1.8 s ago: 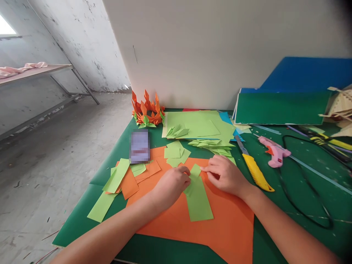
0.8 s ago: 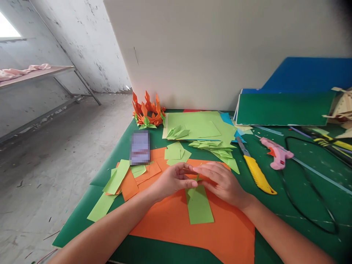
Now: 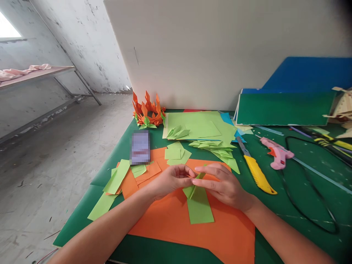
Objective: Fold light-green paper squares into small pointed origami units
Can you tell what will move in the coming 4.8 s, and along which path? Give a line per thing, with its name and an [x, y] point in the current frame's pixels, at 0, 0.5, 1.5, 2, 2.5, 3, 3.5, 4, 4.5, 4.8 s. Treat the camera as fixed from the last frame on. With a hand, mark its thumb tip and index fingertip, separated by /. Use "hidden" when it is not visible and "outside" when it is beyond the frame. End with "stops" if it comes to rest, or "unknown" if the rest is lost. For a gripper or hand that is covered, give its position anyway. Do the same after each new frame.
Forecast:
partly folded light-green paper: [195, 185] [193, 182] [192, 175] [192, 176] [194, 177] [194, 177] [194, 179] [193, 181] [202, 182] [203, 187]
flat light-green paper strip: [200, 204] [200, 204] [200, 204] [200, 204] [200, 204] [200, 204] [200, 204] [200, 204] [192, 201] [193, 202]
left hand: [199, 181]/[194, 179] [190, 177]/[196, 178] [188, 185]/[196, 175] [188, 187]/[195, 175] [182, 190]/[189, 194] [183, 190]/[186, 198] [170, 205]/[170, 210] [179, 191]/[178, 198] [182, 188]/[186, 191] [181, 192]/[190, 192]
right hand: [207, 182]/[194, 182] [197, 192]/[197, 190] [196, 184]/[199, 188] [196, 190]/[192, 191] [196, 190]/[193, 191] [197, 189]/[195, 192] [197, 194]/[192, 192] [200, 179]/[192, 174] [204, 177]/[194, 168] [202, 181]/[193, 171]

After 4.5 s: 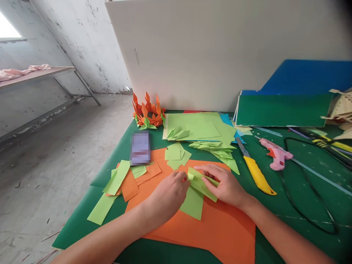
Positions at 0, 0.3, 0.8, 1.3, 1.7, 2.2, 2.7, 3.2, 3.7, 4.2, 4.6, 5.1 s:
partly folded light-green paper: [202, 183] [203, 188] [203, 187] [203, 187] [205, 190] [205, 192] [205, 193] stops
left hand: [182, 189]/[186, 192] [181, 193]/[190, 193] [178, 194]/[191, 189] [180, 195]/[194, 183] [179, 195]/[195, 187] [181, 193]/[195, 188] [180, 191]/[193, 188] [177, 191]/[191, 190] [180, 193]/[192, 189] [179, 193]/[195, 186] stops
right hand: [204, 178]/[194, 169] [203, 181]/[194, 172] [203, 179]/[194, 168] [203, 179]/[193, 164] [201, 178]/[194, 164] [199, 174]/[198, 174] [201, 176]/[198, 179] [200, 176]/[196, 181] [201, 176]/[197, 181] [202, 178]/[196, 181] [201, 176]/[198, 180] [201, 177]/[200, 182]

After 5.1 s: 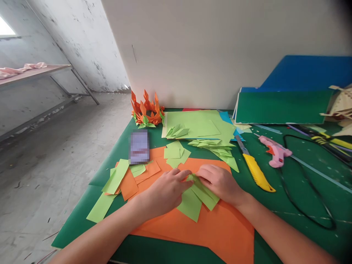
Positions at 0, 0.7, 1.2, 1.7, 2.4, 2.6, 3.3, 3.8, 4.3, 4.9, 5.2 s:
right hand: [200, 175]/[199, 180] [203, 177]/[196, 178] [205, 179]/[199, 183] [207, 174]/[196, 176] [209, 172]/[203, 179] [209, 170]/[202, 173] [201, 178]/[201, 177] [200, 175]/[199, 177] [201, 178]/[199, 184] [200, 181]/[200, 187] [199, 181]/[199, 186]

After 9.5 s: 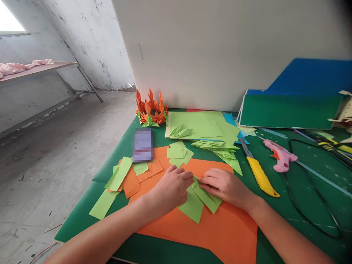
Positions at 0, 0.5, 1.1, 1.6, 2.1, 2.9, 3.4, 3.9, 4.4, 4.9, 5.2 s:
partly folded light-green paper: [207, 195] [207, 195] [207, 195] [207, 195] [206, 195] [202, 188] [197, 182] [197, 178] [198, 173] stops
flat light-green paper strip: [193, 205] [193, 205] [193, 205] [193, 205] [193, 205] [193, 205] [205, 200] stops
left hand: [184, 191]/[193, 187] [185, 192]/[190, 183] [185, 191]/[190, 182] [186, 190]/[187, 183] [185, 188]/[192, 183] [188, 186]/[186, 182] [183, 185]/[180, 191] [184, 186]/[190, 193] [189, 181]/[192, 187] [191, 180]/[191, 183] [190, 180]/[192, 183]
right hand: [203, 185]/[199, 183] [203, 183]/[201, 185] [202, 183]/[205, 189] [202, 183]/[204, 189] [202, 184]/[205, 189] [198, 197]/[195, 181] [201, 190]/[195, 182] [203, 185]/[196, 184] [199, 186]/[194, 186] [199, 186]/[195, 188] [199, 185]/[196, 189]

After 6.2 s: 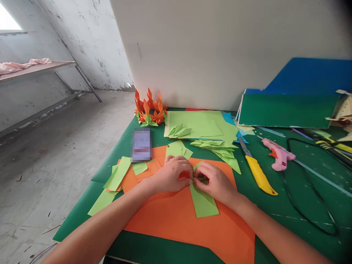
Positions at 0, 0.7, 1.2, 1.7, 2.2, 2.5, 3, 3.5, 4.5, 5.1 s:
partly folded light-green paper: [197, 175] [197, 175] [197, 175] [198, 175] [198, 175] [198, 173] [198, 174] [199, 177] [202, 183] [202, 183]
flat light-green paper strip: [204, 199] [204, 199] [204, 199] [204, 199] [204, 199] [204, 199] [211, 195] [217, 188] [215, 187] [215, 187]
left hand: [190, 179]/[190, 180] [190, 181]/[188, 182] [188, 179]/[187, 182] [191, 180]/[191, 184] [190, 181]/[189, 186] [189, 181]/[191, 186] [193, 188]/[193, 187] [197, 199]/[205, 192] [202, 209]/[210, 192] [201, 209]/[210, 191]
right hand: [197, 177]/[200, 181] [197, 176]/[200, 179] [197, 176]/[200, 179] [195, 176]/[198, 179] [205, 175]/[207, 176] [208, 173]/[202, 180] [211, 169]/[206, 175] [208, 167]/[204, 165] [205, 172]/[199, 176] [205, 170]/[199, 168]

